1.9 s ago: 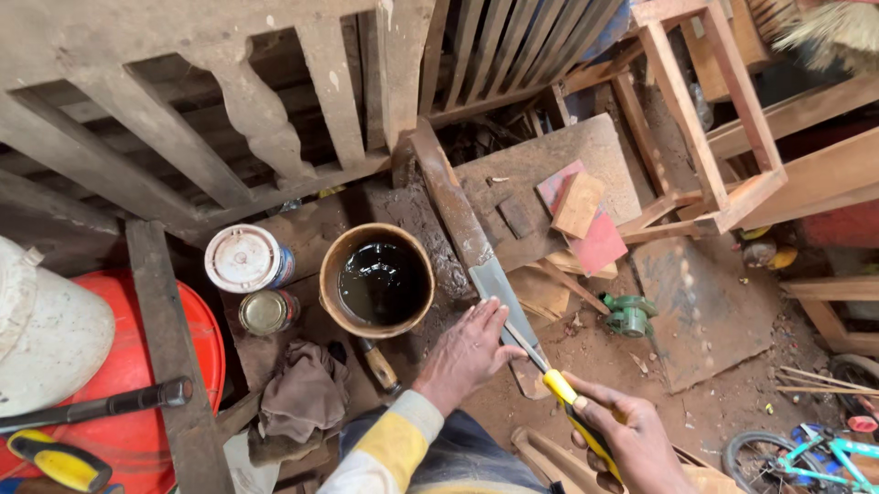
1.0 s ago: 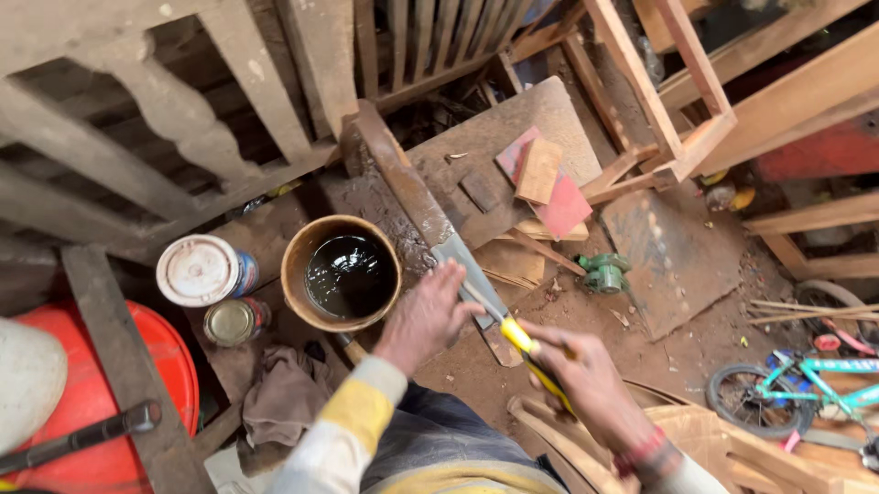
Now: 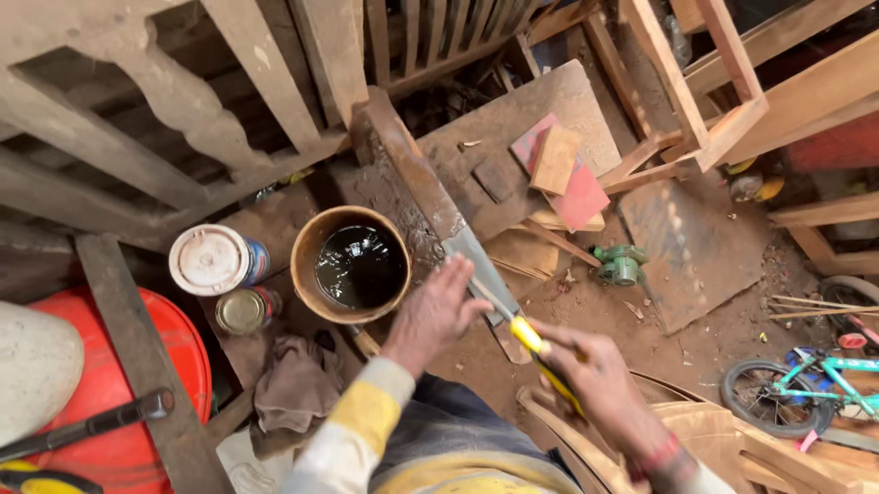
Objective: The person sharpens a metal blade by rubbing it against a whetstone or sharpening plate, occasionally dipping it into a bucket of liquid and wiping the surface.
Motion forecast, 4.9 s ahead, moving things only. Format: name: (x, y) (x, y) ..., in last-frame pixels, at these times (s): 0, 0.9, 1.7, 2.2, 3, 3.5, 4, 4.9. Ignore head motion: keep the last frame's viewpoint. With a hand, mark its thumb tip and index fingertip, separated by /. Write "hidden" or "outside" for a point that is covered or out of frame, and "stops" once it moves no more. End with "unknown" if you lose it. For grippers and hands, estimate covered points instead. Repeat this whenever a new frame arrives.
long chisel with yellow and black handle: (518, 322) (524, 334) (508, 324) (521, 347) (531, 341) (514, 302) (508, 304) (545, 318)
left hand: (490, 305)/(464, 263) (498, 314)/(472, 269) (485, 305)/(458, 265) (494, 324)/(467, 281) (498, 318)/(484, 284) (486, 307)/(478, 281) (478, 284)/(450, 241) (519, 302)/(485, 256)
right hand: (548, 348)/(528, 328) (549, 356)/(538, 338) (539, 351)/(521, 329) (542, 365)/(526, 345) (551, 366)/(533, 343) (552, 339)/(534, 331) (541, 324)/(524, 310) (581, 348)/(565, 329)

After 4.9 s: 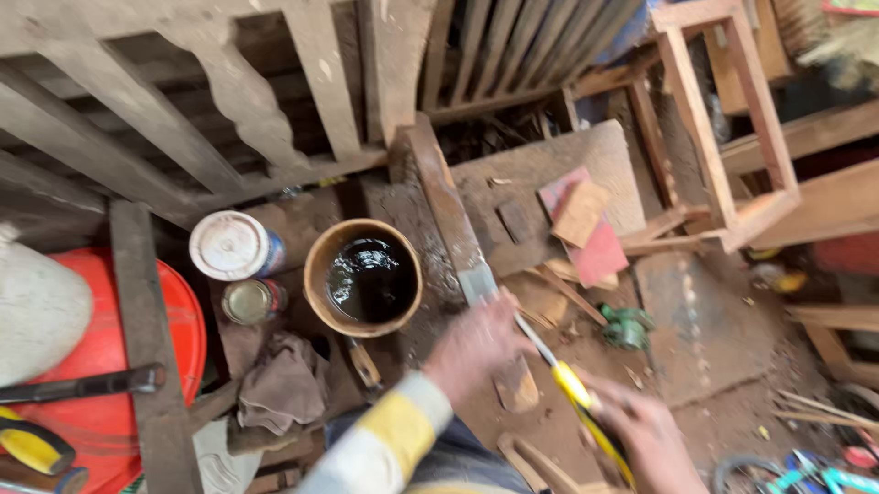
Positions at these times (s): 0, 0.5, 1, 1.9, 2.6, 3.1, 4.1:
long chisel with yellow and black handle: (559, 368) (578, 393) (554, 329) (553, 345) (548, 327) (551, 370) (307, 312)
left hand: (536, 347)/(509, 296) (543, 362)/(528, 321) (526, 332)/(520, 308) (529, 325)/(503, 276) (525, 314)/(503, 265) (471, 250)/(482, 238) outside/(109, 147)
right hand: (590, 406)/(576, 383) (600, 414)/(582, 390) (593, 374)/(574, 360) (585, 373)/(569, 356) (584, 360)/(563, 339) (593, 406)/(573, 362) (396, 332)/(382, 315)

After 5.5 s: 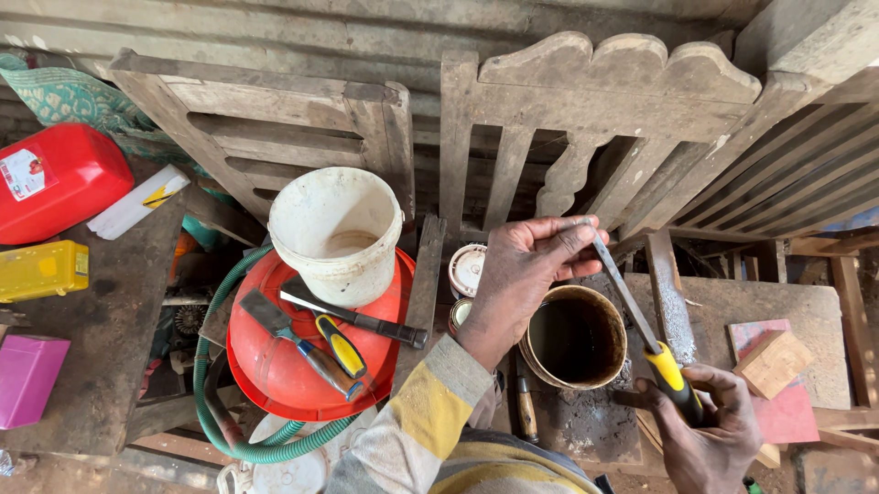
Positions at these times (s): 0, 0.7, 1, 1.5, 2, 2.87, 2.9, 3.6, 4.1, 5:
long chisel with yellow and black handle: (658, 351) (658, 369) (656, 417) (639, 464) (640, 455) outside outside outside outside outside
left hand: (584, 227)/(595, 222) (627, 265)/(627, 240) (625, 286)/(626, 287) (556, 330)/(546, 331) (614, 411)/(647, 390) (694, 469)/(721, 449) (697, 465)/(719, 446) outside/(867, 476) outside (868, 449)/(878, 469)
right hand: (653, 385)/(689, 368) (633, 397)/(667, 384) (640, 452)/(657, 428) outside/(658, 486) (641, 492)/(657, 480) outside outside outside outside outside

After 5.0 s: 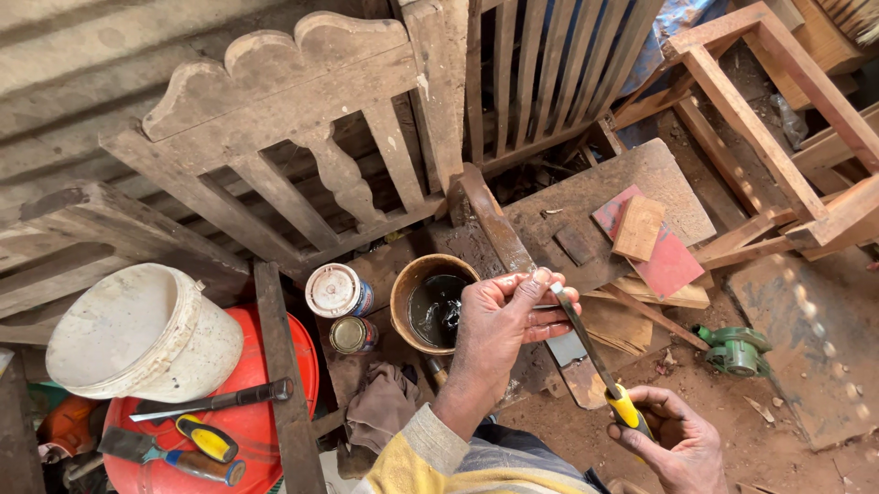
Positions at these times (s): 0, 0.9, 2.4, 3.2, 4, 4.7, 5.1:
long chisel with yellow and black handle: (615, 392) (609, 402) (603, 387) (588, 432) (594, 385) (640, 388) (656, 401)
grey rectangular whetstone: (564, 343) (564, 343) (452, 317) hidden (424, 291) (535, 319) (531, 311)
left hand: (540, 272)/(563, 283) (561, 287)/(566, 267) (460, 303)/(439, 303) (435, 309)/(411, 281) (423, 280)/(423, 277) (565, 335)/(499, 316) (559, 319)/(499, 312)
right hand: (621, 431)/(626, 396) (631, 442)/(607, 409) (612, 414)/(595, 401) (566, 450)/(558, 440) (604, 417)/(594, 399) (648, 419)/(631, 400) (665, 434)/(649, 415)

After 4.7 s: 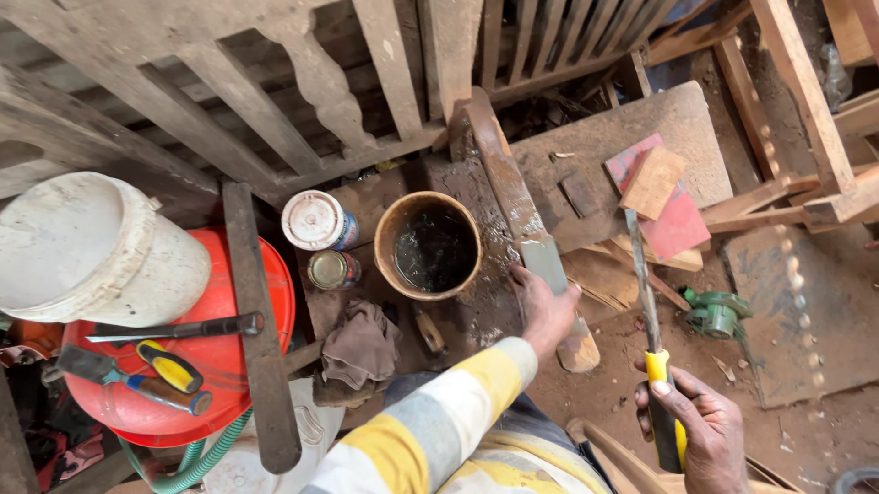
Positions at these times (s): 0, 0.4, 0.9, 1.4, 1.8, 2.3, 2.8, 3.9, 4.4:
long chisel with yellow and black handle: (657, 354) (669, 369) (651, 373) (644, 369) (644, 363) (646, 339) (650, 338) (630, 356) (609, 305)
left hand: (577, 290)/(505, 264) (571, 272)/(506, 259) (572, 264)/(512, 258) (577, 312)/(545, 258) (573, 319)/(542, 262) (555, 311)/(546, 254) (574, 317)/(550, 246) (601, 331)/(583, 285) (576, 293)/(567, 258)
right hand: (661, 388)/(643, 366) (675, 404)/(658, 381) (667, 413)/(656, 376) (666, 412)/(649, 373) (663, 405)/(650, 370) (666, 378)/(649, 346) (667, 372)/(651, 342) (679, 393)/(658, 367) (652, 340)/(627, 320)

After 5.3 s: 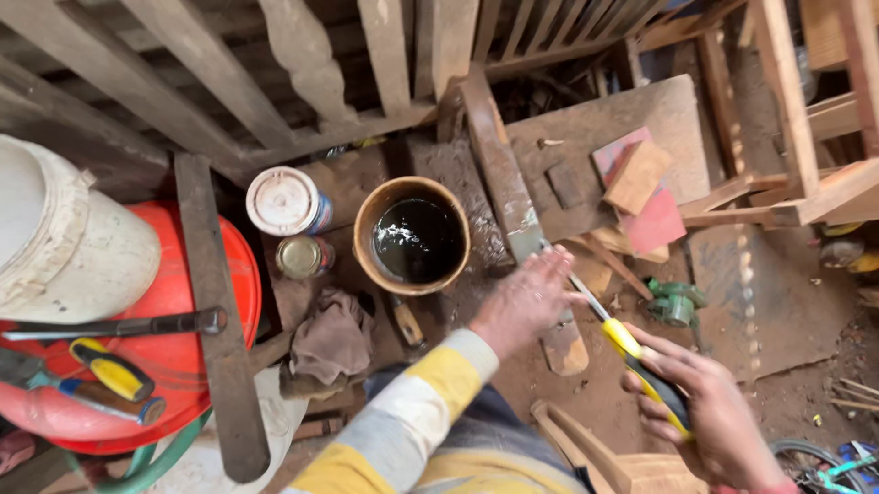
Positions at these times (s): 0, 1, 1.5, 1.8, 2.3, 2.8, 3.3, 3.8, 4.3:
long chisel with yellow and black handle: (610, 324) (622, 326) (623, 326) (653, 418) (647, 408) (638, 396) (640, 389) (642, 391) (634, 393)
left hand: (577, 304)/(578, 276) (597, 301)/(579, 256) (596, 302)/(578, 261) (621, 379)/(605, 346) (616, 377)/(605, 351) (610, 365)/(590, 317) (602, 363)/(599, 337) (614, 362)/(595, 311) (598, 367)/(590, 327)
right hand: (656, 366)/(632, 342) (666, 365)/(639, 337) (672, 366)/(645, 342) (684, 419)/(660, 409) (687, 430)/(664, 411) (670, 414)/(652, 401) (680, 422)/(655, 400) (673, 424)/(642, 394) (673, 436)/(641, 400)

